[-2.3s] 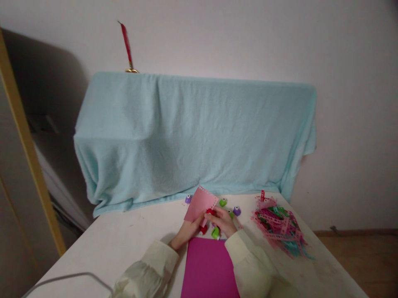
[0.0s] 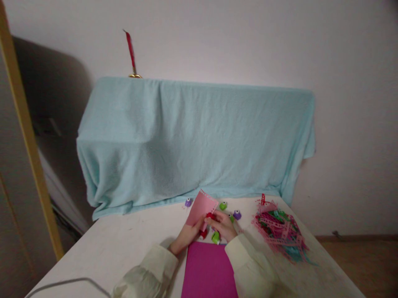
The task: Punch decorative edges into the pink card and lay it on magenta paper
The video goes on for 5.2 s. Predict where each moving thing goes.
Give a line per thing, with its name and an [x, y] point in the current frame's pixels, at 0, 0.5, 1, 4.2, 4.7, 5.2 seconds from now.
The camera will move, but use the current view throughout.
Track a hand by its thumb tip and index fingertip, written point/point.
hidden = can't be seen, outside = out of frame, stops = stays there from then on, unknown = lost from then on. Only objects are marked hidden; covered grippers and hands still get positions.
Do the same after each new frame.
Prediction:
red craft punch: [211, 216] [212, 216] [210, 216] [215, 212] [210, 215] [221, 207]
right hand: [207, 219]/[206, 215] [207, 218]/[207, 214] [207, 219]/[206, 217] [210, 213]/[212, 216] [208, 217]/[208, 213] [217, 208]/[218, 202]

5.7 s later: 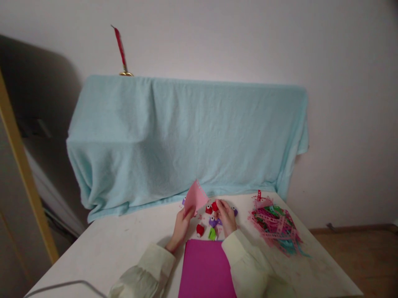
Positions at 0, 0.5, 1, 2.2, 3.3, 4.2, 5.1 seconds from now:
light pink card: [195, 198] [194, 208] [186, 208] [186, 211] [199, 212] [204, 209] [206, 253]
red craft punch: [215, 206] [214, 204] [210, 208] [200, 213] [216, 213] [216, 214] [231, 264]
left hand: [194, 208]/[197, 210] [205, 218]/[207, 222] [197, 209]/[198, 205] [199, 209]/[201, 208] [209, 219]/[209, 225] [200, 210]/[197, 210] outside/[213, 281]
right hand: [218, 203]/[216, 202] [214, 205]/[214, 201] [213, 206]/[210, 203] [200, 219]/[201, 211] [208, 210]/[208, 212] [207, 212]/[208, 214] [221, 268]/[222, 272]

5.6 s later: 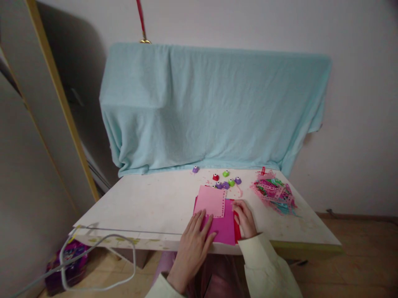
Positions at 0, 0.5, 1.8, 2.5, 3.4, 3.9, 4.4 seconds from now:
red craft punch: [237, 219] [241, 215] [229, 232] [225, 233] [225, 231] [227, 233] [229, 231]
left hand: [214, 236]/[214, 216] [213, 235]/[216, 217] [220, 240]/[230, 235] [219, 240]/[225, 235] [216, 244]/[225, 235] [219, 239]/[227, 240] [218, 234]/[225, 231]
right hand: [234, 205]/[233, 205] [242, 205]/[240, 201] [233, 222]/[225, 231] [227, 224]/[221, 227] [230, 222]/[220, 225] [232, 226]/[222, 222] [236, 223]/[225, 220]

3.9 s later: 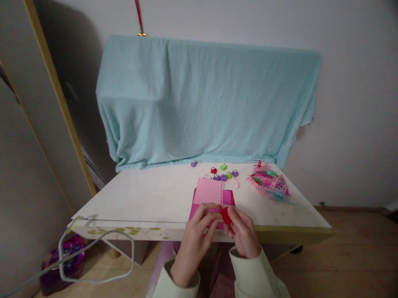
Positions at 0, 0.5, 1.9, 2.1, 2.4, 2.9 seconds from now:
red craft punch: [226, 215] [228, 213] [224, 215] [225, 215] [233, 228] [234, 223]
left hand: [218, 220]/[225, 220] [217, 216]/[223, 212] [217, 221]/[220, 219] [214, 218]/[216, 216] [212, 214]/[215, 212] [212, 215]/[215, 213]
right hand: [230, 208]/[221, 207] [234, 206]/[223, 204] [228, 209]/[219, 205] [230, 207]/[221, 206] [228, 209]/[221, 211] [220, 214]/[218, 213]

